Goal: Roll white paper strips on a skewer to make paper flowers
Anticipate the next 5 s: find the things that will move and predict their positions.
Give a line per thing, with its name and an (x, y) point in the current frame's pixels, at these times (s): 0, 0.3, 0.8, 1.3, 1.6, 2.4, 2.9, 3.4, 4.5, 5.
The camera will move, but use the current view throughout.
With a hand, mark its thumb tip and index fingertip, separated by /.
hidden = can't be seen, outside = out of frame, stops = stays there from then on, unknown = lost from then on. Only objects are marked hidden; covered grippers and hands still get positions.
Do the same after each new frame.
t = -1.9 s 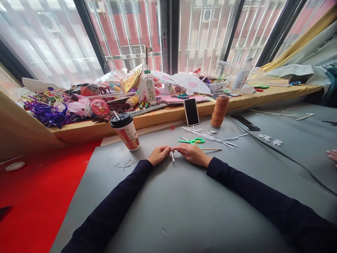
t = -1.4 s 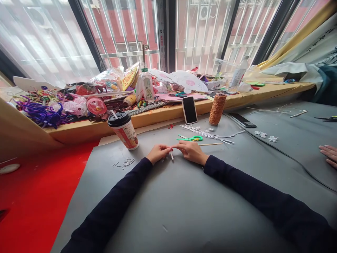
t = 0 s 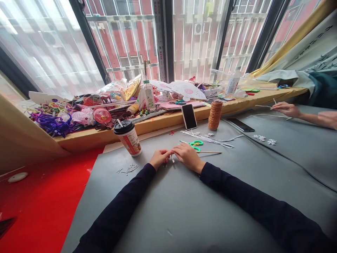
left hand: (173, 151)/(172, 157) (171, 149)/(171, 150) (173, 150)/(176, 152) (174, 151)/(176, 153) (174, 152)/(176, 153) (173, 153)/(176, 153) (173, 152)/(176, 153) (173, 152)/(176, 153) (172, 151)/(174, 152) (170, 150)/(170, 148)

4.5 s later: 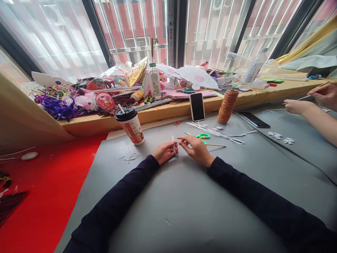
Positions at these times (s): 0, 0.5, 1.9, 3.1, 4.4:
right hand: (182, 144)/(178, 139) (183, 144)/(177, 140) (184, 143)/(177, 139) (183, 145)/(181, 145) (182, 146)/(181, 146)

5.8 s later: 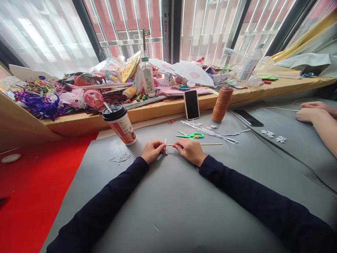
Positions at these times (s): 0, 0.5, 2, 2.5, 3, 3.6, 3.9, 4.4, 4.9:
wooden skewer: (200, 144) (200, 145) (193, 146) (192, 145) (198, 139) (200, 140) (199, 141) stops

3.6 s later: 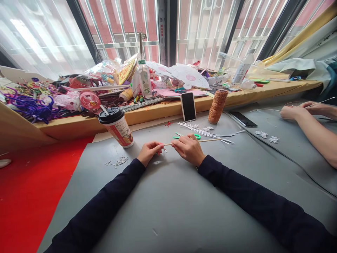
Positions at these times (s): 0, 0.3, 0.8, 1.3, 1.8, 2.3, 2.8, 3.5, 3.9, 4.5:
right hand: (175, 146)/(172, 143) (174, 146)/(172, 144) (174, 148)/(175, 145) stops

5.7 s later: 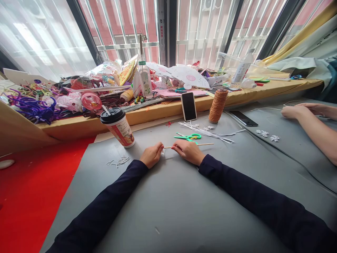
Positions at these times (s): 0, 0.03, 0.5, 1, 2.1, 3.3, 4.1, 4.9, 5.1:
wooden skewer: (194, 145) (194, 146) (194, 145) (194, 146) (192, 146) (184, 150) (186, 146) (196, 138) (196, 139)
white paper strip flower: (162, 152) (162, 152) (163, 151) (163, 147) (163, 147) (166, 153) (162, 149) stops
left hand: (163, 147)/(163, 151) (163, 147)/(163, 151) (164, 146)/(163, 151) (162, 143)/(163, 148) (161, 146)/(162, 146) (167, 153)/(167, 153) (164, 145)/(166, 145) stops
right hand: (173, 147)/(175, 148) (173, 147)/(175, 148) (173, 147)/(175, 148) (174, 147)/(176, 148) (175, 146)/(176, 148) (173, 156)/(169, 155) (171, 152)/(168, 145) (176, 143)/(173, 141) (176, 144)/(172, 142)

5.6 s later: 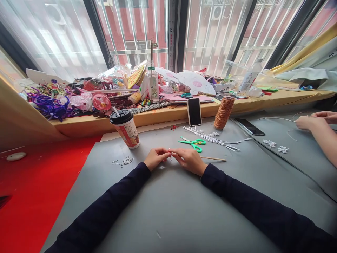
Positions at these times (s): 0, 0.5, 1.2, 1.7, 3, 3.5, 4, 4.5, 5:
wooden skewer: (201, 157) (202, 155) (202, 157) (202, 157) (202, 155) (201, 149) stops
right hand: (175, 157)/(170, 150) (177, 154)/(171, 149) (177, 155)/(170, 148) (178, 154)/(170, 149) (179, 154)/(170, 148) (179, 152)/(169, 150) (177, 151)/(178, 152) stops

